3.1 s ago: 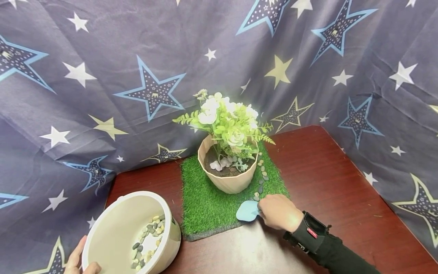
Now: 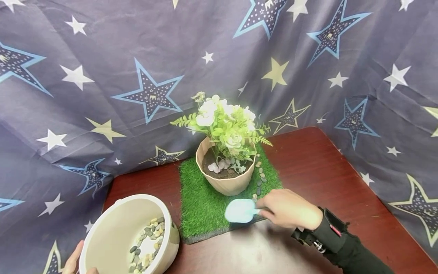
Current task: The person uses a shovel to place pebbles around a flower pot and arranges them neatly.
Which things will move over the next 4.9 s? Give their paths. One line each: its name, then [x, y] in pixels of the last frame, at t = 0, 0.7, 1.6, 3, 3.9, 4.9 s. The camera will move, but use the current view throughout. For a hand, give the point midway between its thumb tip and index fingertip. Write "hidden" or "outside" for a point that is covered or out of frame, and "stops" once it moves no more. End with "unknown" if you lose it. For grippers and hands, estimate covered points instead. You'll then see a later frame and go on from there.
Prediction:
light blue plastic shovel: [243, 211] [167, 235] [174, 242] [177, 241] [217, 209] [233, 220]
white plastic bucket: hidden [162, 241] [165, 241] [164, 241] [129, 241] [129, 239]
small bunch of pebbles: hidden hidden hidden [168, 248] [207, 213] [224, 215]
right hand: [253, 212] [177, 226] [178, 240] [189, 236] [228, 211] [236, 229]

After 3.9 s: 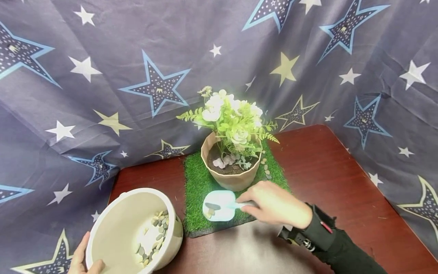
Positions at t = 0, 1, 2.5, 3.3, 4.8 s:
light blue plastic shovel: [222, 205] [237, 217] [237, 217] [234, 219] [228, 212]
small bunch of pebbles: [211, 209] [228, 211] [232, 209] [232, 207] [231, 205]
right hand: [233, 207] [240, 225] [236, 223] [235, 226] [229, 221]

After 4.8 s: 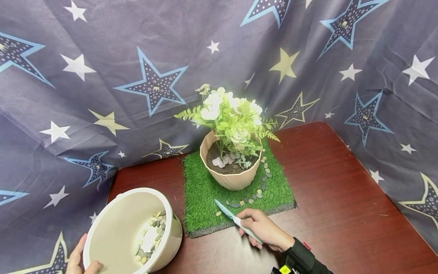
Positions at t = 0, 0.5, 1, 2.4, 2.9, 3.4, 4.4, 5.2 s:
light blue plastic shovel: [228, 212] [223, 220] [223, 208] [164, 232] [169, 227] [179, 243] [175, 239] [174, 240]
white plastic bucket: [133, 231] [133, 232] [133, 232] [159, 235] [169, 236] stops
left hand: [85, 247] [85, 246] [85, 247] [114, 245] [126, 246] [130, 242] [121, 243] [122, 242]
right hand: [229, 221] [225, 227] [225, 216] [177, 227] [175, 227] [188, 245] [183, 241] [182, 238]

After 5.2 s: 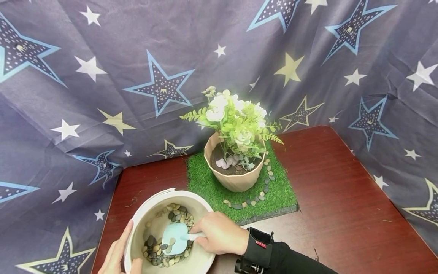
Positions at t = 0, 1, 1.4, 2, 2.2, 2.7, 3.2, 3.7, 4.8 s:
light blue plastic shovel: [178, 238] [214, 196] [216, 199] [215, 208] [216, 208] [216, 208] [218, 205] stops
white plastic bucket: [170, 234] [137, 230] stops
small bunch of pebbles: [168, 246] [201, 199] [205, 200] [207, 204] [211, 202] [214, 200] [217, 200] stops
left hand: [127, 239] [89, 243] stops
right hand: [185, 236] [224, 200] [222, 205] [217, 215] [217, 215] [218, 215] [219, 213] stops

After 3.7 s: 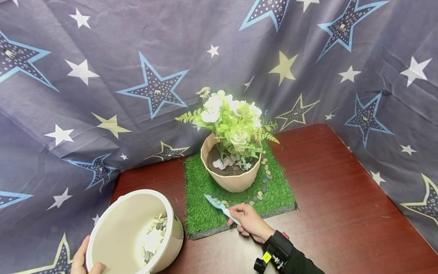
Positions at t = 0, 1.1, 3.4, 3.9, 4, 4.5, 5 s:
light blue plastic shovel: [218, 204] [215, 205] [179, 240] [179, 244] [181, 250] [175, 251] [173, 251]
white plastic bucket: [134, 233] [134, 232] hidden [170, 240] stops
right hand: [220, 210] [218, 211] [184, 241] [189, 245] [188, 248] [187, 249] [184, 246]

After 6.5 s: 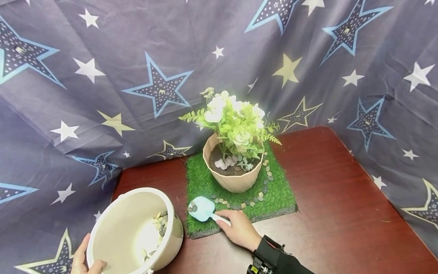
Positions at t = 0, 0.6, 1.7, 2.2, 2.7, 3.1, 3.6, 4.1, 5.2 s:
light blue plastic shovel: [204, 210] [201, 206] [206, 201] [208, 199] [207, 199] [204, 202] [194, 198] [200, 193] [156, 226]
white plastic bucket: [135, 231] [135, 231] [135, 231] [135, 231] [135, 230] [135, 230] [135, 230] [136, 230] [154, 232]
small bunch of pebbles: [192, 207] [198, 196] [205, 194] stops
left hand: [89, 245] [89, 246] [88, 246] [89, 246] [90, 247] [90, 246] [90, 245] [90, 245] [110, 246]
right hand: [208, 215] [202, 215] [204, 210] [205, 207] [205, 208] [202, 210] [192, 207] [196, 201] [173, 224]

